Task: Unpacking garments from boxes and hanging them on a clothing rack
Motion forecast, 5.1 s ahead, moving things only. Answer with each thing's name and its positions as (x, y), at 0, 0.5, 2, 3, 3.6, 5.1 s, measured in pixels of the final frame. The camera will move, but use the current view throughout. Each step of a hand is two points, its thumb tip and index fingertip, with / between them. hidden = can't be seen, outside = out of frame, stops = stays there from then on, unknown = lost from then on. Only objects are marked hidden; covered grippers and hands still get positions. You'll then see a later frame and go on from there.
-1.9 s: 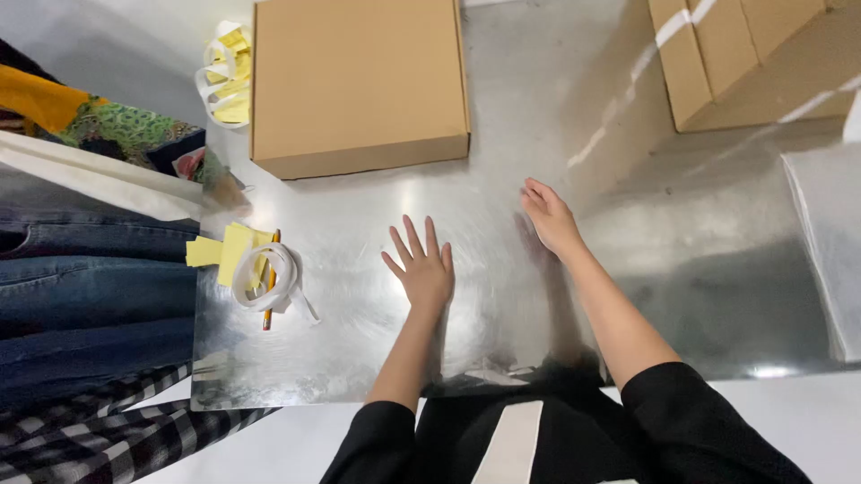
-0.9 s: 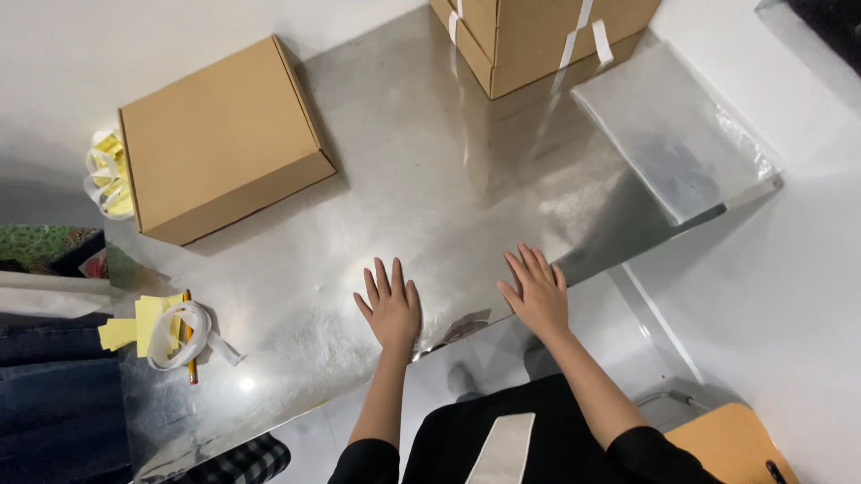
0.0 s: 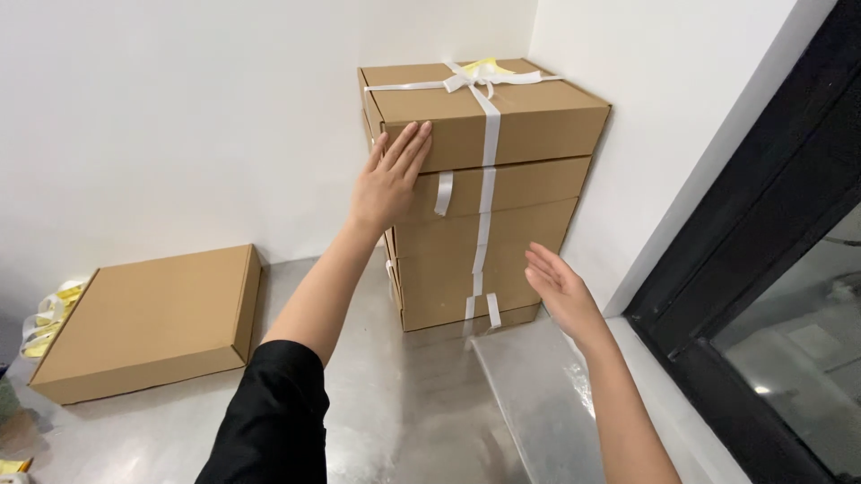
brown cardboard box: (484, 113) (491, 105) (226, 477) (291, 446) (304, 445) (304, 445)
yellow sticky note: (484, 67) (494, 58) (212, 428) (312, 386) (217, 386) outside
white ribbon: (476, 82) (490, 68) outside (277, 446) stops
left hand: (404, 179)/(428, 137) (405, 116)/(419, 78) outside outside (210, 417)/(233, 412) outside
right hand: (527, 276)/(535, 244) (560, 259)/(559, 234) (327, 474)/(329, 465) (331, 370)/(334, 352) (235, 407)/(241, 406) (132, 449)/(140, 437)

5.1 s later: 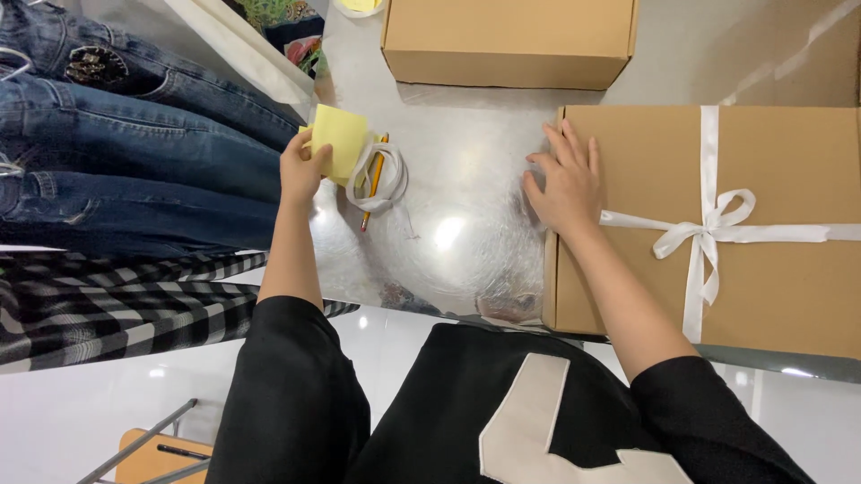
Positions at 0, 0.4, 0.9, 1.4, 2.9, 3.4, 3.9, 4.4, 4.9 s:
white ribbon: (708, 233) (708, 233) (708, 233) (708, 233) (726, 265) (743, 286) (743, 293) (732, 275) (702, 250)
left hand: (331, 145)/(316, 130) (314, 146)/(302, 129) (336, 154)/(320, 139) (341, 162)/(326, 141) (674, 396)/(670, 383) (648, 453)/(664, 449) outside/(649, 471) (640, 472)/(645, 457) outside/(660, 482)
right hand: (526, 173)/(530, 162) (528, 175)/(531, 164) (529, 174)/(530, 165) (531, 170)/(532, 162) (775, 305)/(775, 301) (743, 435)/(740, 426) (736, 427)/(744, 410) (689, 357)/(690, 353) (632, 428)/(657, 397)

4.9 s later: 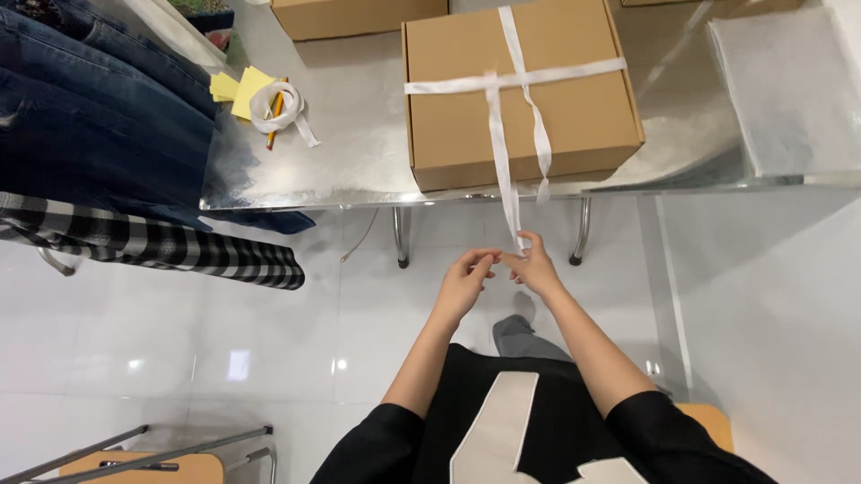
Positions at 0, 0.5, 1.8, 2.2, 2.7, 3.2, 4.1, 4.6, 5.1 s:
brown cardboard box: (519, 94) (519, 94) (519, 94) (519, 94) (520, 80) (513, 78) (533, 93) (575, 170) (629, 173)
white ribbon: (509, 89) (537, 143) (539, 65) (546, 60) (469, 53) (485, 58) (506, 67) (533, 79) (429, 44)
left hand: (489, 259)/(499, 254) (487, 291)/(498, 287) (539, 22)/(516, 33) (553, 15)/(557, 14) (305, 42)/(309, 44) (429, 112)/(404, 112) (500, 84)/(506, 65) (541, 76)/(536, 83) outside
right hand: (496, 251)/(521, 235) (547, 285)/(555, 275) (573, 37)/(566, 31) (582, 36)/(579, 26) (600, 37)/(593, 38) (557, 156)/(587, 152) (551, 109)/(557, 142) (659, 182)/(644, 202) (739, 202)/(712, 202)

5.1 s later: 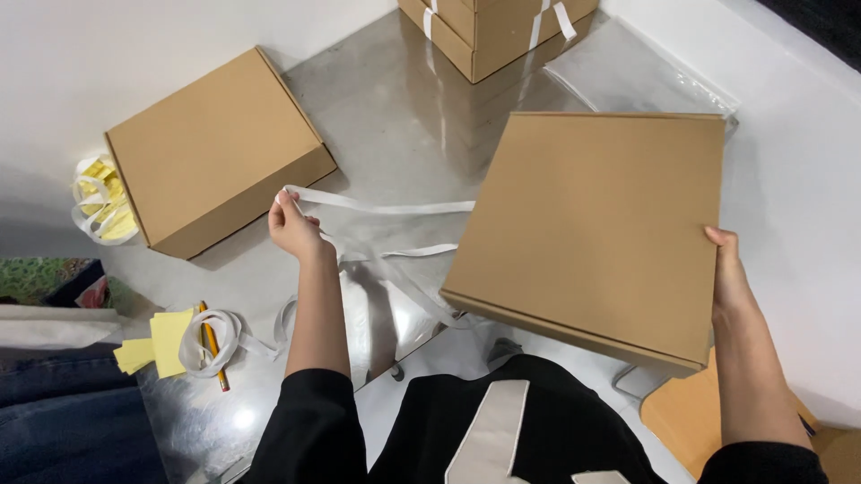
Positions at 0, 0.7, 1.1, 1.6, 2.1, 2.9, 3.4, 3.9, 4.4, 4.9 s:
brown cardboard box: (595, 235) (496, 153) (488, 201) stops
white ribbon: (357, 222) (375, 289) (394, 323) (474, 333) outside outside outside outside outside outside
left hand: (282, 195)/(291, 198) (299, 242)/(305, 239) (378, 297)/(375, 299) (485, 318)/(479, 316) outside outside outside outside outside outside
right hand: (710, 229)/(679, 231) (524, 189)/(537, 206) (546, 237)/(546, 239) (638, 341)/(623, 332) outside/(819, 481) outside outside outside outside outside

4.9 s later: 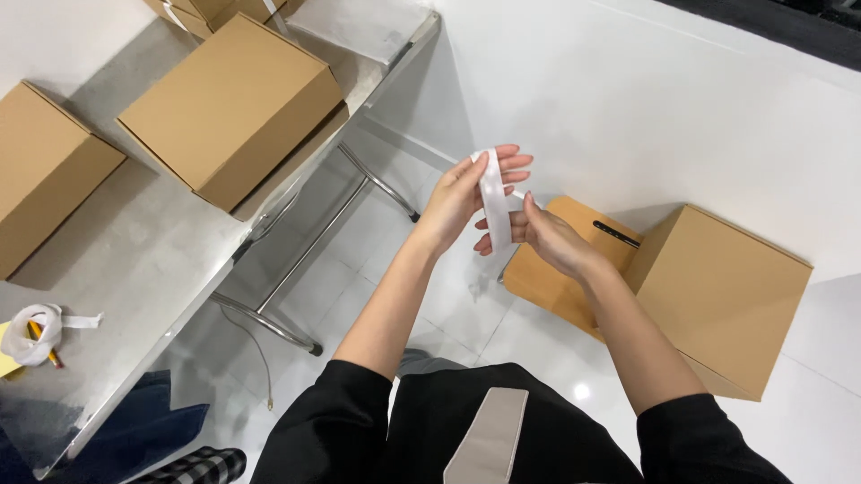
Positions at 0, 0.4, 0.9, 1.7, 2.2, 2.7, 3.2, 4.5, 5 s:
white ribbon: (495, 199) (502, 220) (501, 198) (471, 237) (464, 210) (365, 256) (215, 264) (21, 337) (22, 340)
left hand: (485, 151)/(515, 145) (453, 178)/(500, 195) (497, 179)/(537, 214) (416, 201)/(472, 206) (479, 227)/(484, 225) (351, 224)/(363, 222) (171, 243)/(195, 245) (58, 308)/(30, 308) (208, 215)/(219, 217)
right hand: (531, 188)/(483, 232) (504, 201)/(480, 204) (524, 129)/(479, 141) (468, 257)/(457, 231) (456, 177)/(449, 167) (376, 264)/(369, 269) (233, 268)/(229, 260) (77, 169)/(73, 174) (299, 83)/(291, 75)

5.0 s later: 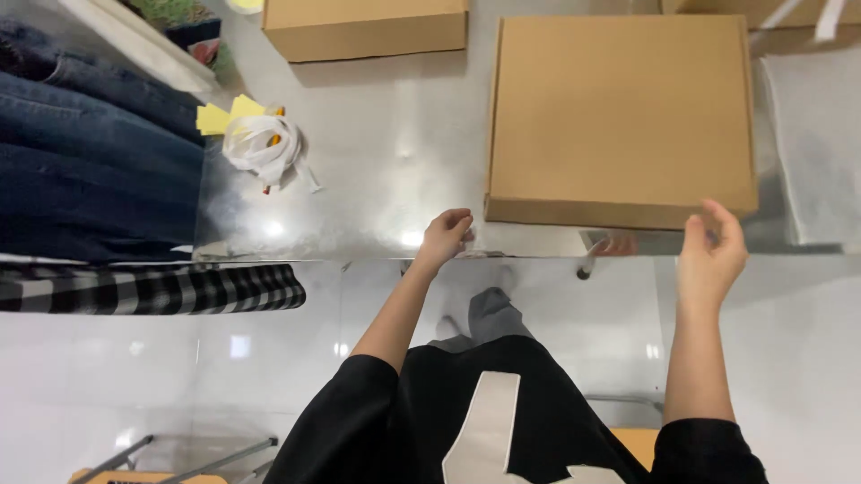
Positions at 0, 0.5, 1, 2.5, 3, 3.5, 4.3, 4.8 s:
brown cardboard box: (619, 118) (623, 133) (648, 156) (618, 135) (597, 146) stops
rolled pink garment in clear plastic bag: hidden hidden hidden (624, 127) (598, 139) (615, 131) (616, 160) (622, 248)
left hand: (467, 217)/(470, 214) (502, 238)/(502, 244) (540, 240)/(545, 227) outside (545, 165)/(509, 119) (527, 139)/(527, 101) (503, 156)/(490, 136) (488, 321)/(451, 283)
right hand: (697, 219)/(703, 202) (734, 228)/(748, 224) (830, 250)/(799, 236) (731, 211)/(739, 197) (655, 205)/(691, 157) (704, 175)/(717, 145) (745, 239)/(744, 225) (695, 416)/(702, 391)

